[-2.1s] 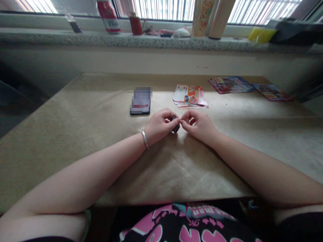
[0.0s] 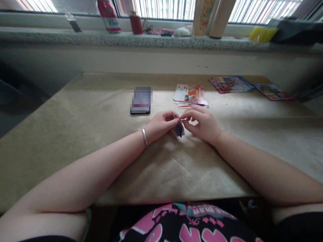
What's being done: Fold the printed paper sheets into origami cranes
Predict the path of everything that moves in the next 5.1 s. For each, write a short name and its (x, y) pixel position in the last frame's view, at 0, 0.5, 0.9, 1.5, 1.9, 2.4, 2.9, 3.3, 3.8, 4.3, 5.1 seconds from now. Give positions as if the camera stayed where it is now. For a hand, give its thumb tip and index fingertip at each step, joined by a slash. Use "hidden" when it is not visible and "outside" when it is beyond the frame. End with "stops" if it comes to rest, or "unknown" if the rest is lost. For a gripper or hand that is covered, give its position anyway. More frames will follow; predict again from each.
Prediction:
blue patterned origami crane: (179, 128) (179, 129) (178, 126) (176, 124) (177, 122) (175, 125) (175, 129) stops
left hand: (184, 121)/(180, 122) (186, 123)/(181, 123) (183, 121)/(178, 120) (185, 117)/(181, 115) (182, 118)/(176, 114) (181, 119)/(181, 119) (182, 124)/(179, 124) (183, 126)/(179, 127) stops
right hand: (184, 121)/(181, 121) (184, 121)/(182, 122) (183, 122)/(182, 121) (178, 123)/(180, 124) (181, 118)/(181, 117) (185, 119)/(182, 120) (184, 122)/(181, 123) (184, 124)/(184, 127) (185, 124)/(182, 124) (183, 125)/(182, 124) (185, 118)/(185, 117)

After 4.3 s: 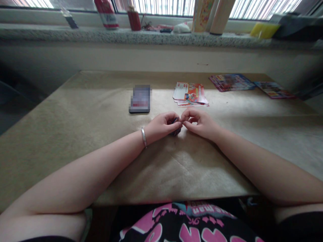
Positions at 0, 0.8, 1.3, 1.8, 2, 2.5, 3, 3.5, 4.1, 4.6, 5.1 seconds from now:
blue patterned origami crane: (177, 128) (177, 127) (176, 127) (177, 127) (176, 126) (175, 124) (175, 124) (174, 123) (176, 122) (177, 122) (177, 115)
left hand: (185, 125)/(179, 126) (185, 126)/(180, 127) (183, 126)/(179, 127) (183, 124)/(179, 125) (184, 123)/(179, 125) (181, 120)/(178, 122) (181, 120)/(177, 121) (180, 117)/(177, 119) (181, 117)/(178, 118) (182, 117)/(179, 119) (183, 115)/(177, 109)
right hand: (183, 124)/(182, 122) (185, 116)/(185, 116) (184, 123)/(183, 123) (186, 124)/(185, 126) (185, 124)/(184, 127) (185, 123)/(186, 124) (180, 121)/(184, 121) (182, 121)/(183, 119) (179, 116)/(183, 119) (178, 117)/(184, 119) (185, 110)/(186, 114)

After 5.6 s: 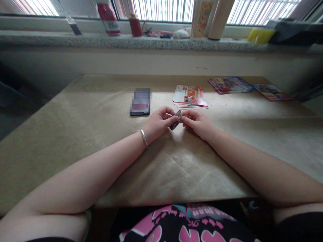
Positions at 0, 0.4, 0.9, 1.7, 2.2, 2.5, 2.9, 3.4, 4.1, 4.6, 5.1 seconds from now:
blue patterned origami crane: (176, 120) (176, 120) (177, 121) (179, 116) (179, 116) (178, 116) (178, 115) stops
left hand: (182, 118)/(173, 116) (181, 116)/(174, 115) (181, 117)/(175, 117) (181, 118)/(177, 118) (176, 116)/(172, 111) (177, 117)/(173, 115) (177, 117)/(173, 115) (180, 116)/(175, 117) (178, 116)/(170, 120) (181, 115)/(175, 115) (178, 111)/(176, 115)
right hand: (179, 118)/(179, 118) (180, 117)/(180, 118) (180, 116)/(182, 119) (179, 116)/(182, 119) (181, 115)/(184, 117) (180, 116)/(183, 116) (179, 115)/(182, 116) stops

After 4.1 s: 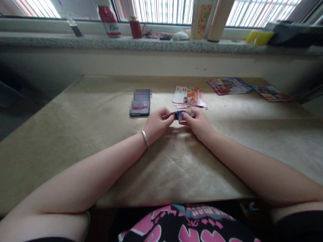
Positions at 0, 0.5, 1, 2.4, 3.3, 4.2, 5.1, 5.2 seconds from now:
left hand: (177, 117)/(170, 121) (180, 116)/(175, 116) (177, 112)/(175, 116) (178, 111)/(177, 115) (175, 110)/(175, 112) (175, 110)/(175, 115) (173, 106)/(175, 112) (173, 106)/(175, 112)
right hand: (179, 113)/(183, 117) (177, 115)/(179, 117) (179, 114)/(180, 114) (182, 112)/(181, 110) (183, 111)/(187, 114) (182, 111)/(181, 111) (183, 107)/(182, 108) (184, 106)/(182, 108)

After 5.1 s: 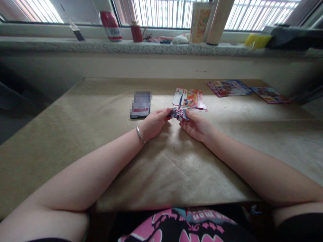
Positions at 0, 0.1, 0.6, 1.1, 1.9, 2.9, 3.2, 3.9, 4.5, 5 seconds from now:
blue patterned origami crane: (179, 114) (179, 114) (180, 111) (180, 108) (175, 122) (166, 95) (165, 98) stops
left hand: (173, 108)/(176, 114) (174, 109)/(176, 114) (173, 114)/(175, 114) (171, 117)/(175, 110) (176, 114)/(173, 116) (160, 89)/(160, 90) (159, 92)/(158, 88) (172, 128)/(172, 121) stops
right hand: (183, 109)/(182, 111) (184, 109)/(183, 110) (187, 106)/(183, 111) (188, 109)/(184, 111) (186, 111)/(181, 117) (189, 115)/(187, 115) (188, 115)/(186, 115) (197, 112)/(194, 105) (199, 110)/(198, 112) (196, 111)/(196, 113)

